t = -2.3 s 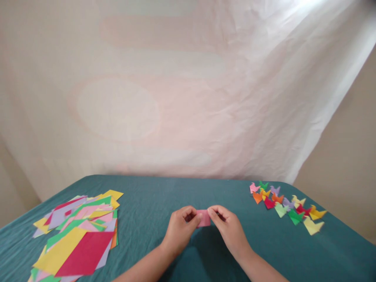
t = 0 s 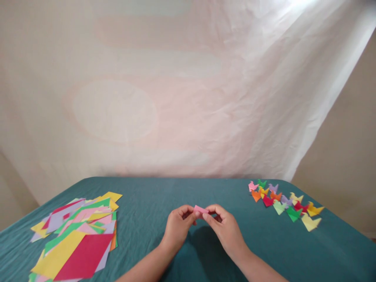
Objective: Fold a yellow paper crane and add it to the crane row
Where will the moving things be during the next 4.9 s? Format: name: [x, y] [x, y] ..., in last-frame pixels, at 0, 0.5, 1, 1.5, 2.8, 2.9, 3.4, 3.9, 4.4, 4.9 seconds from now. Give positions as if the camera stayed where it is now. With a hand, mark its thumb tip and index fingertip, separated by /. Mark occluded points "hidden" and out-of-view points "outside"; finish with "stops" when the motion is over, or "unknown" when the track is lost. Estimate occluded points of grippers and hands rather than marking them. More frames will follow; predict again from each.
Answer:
left hand: [200, 211]/[199, 215] [200, 211]/[201, 210] [200, 215]/[202, 216] [200, 214]/[202, 215] [202, 216]/[201, 217] [202, 216]/[201, 217] [202, 216]/[201, 218] [203, 216]/[201, 219] [203, 215]/[200, 217] [205, 215]/[198, 205]

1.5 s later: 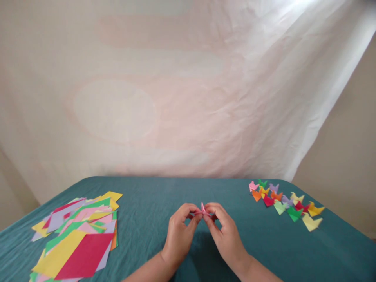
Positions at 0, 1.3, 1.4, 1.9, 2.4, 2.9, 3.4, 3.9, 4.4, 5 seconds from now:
left hand: [200, 214]/[202, 215] [202, 216]/[202, 217] [202, 216]/[201, 217] [202, 216]/[201, 218] [203, 216]/[201, 219] [203, 215]/[200, 217] [205, 215]/[199, 205] [205, 213]/[203, 217] [207, 216]/[207, 220] [211, 219]/[209, 226]

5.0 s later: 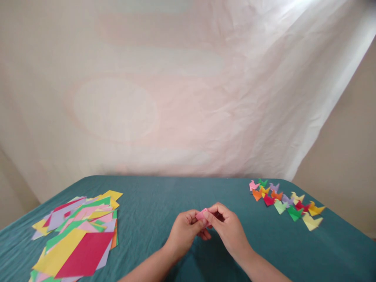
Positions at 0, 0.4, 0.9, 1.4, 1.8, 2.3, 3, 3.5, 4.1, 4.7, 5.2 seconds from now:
small pink folded origami paper: [203, 215] [203, 218] [200, 208] [200, 214] [198, 215] [202, 217] [199, 213] [197, 214] [197, 214] [208, 223] [215, 240]
left hand: [211, 218]/[209, 225] [211, 222]/[209, 227] [199, 207]/[198, 212] [197, 207]/[197, 210] [197, 206]/[198, 211] [204, 214]/[204, 220] [200, 211]/[198, 216] [197, 207]/[196, 215] [197, 213]/[194, 216] [207, 225]/[204, 231] [214, 248]/[216, 254]
right hand: [205, 212]/[206, 218] [206, 212]/[206, 218] [206, 212]/[208, 219] [201, 221]/[208, 228] [200, 222]/[209, 230] [206, 212]/[207, 220] [204, 215]/[206, 224] [201, 217]/[205, 227] [203, 215]/[207, 225] [210, 216]/[210, 221] [217, 231]/[214, 230]

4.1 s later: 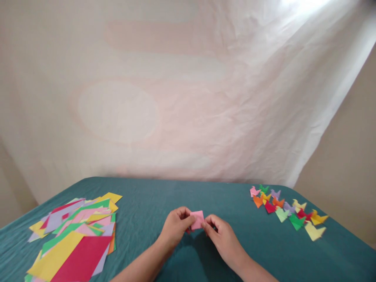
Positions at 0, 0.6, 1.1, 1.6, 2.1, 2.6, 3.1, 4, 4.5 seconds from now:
small pink folded origami paper: [197, 219] [209, 230] [216, 247] [216, 250] [216, 248] [216, 244] [225, 252] [229, 265] [227, 265]
left hand: [198, 218]/[194, 221] [207, 231]/[204, 237] [215, 256]/[217, 262] [215, 256]/[215, 264] [215, 257]/[213, 260] [216, 251]/[213, 260] [219, 248]/[221, 255] [224, 275]/outside [220, 279]/[224, 276]
right hand: [204, 221]/[207, 231] [211, 222]/[211, 227] [218, 238]/[214, 237] [232, 259]/[226, 268] [229, 263]/[223, 263] [225, 253]/[221, 256] [230, 245]/[228, 256] [231, 245]/[225, 247] [237, 272]/[233, 279]

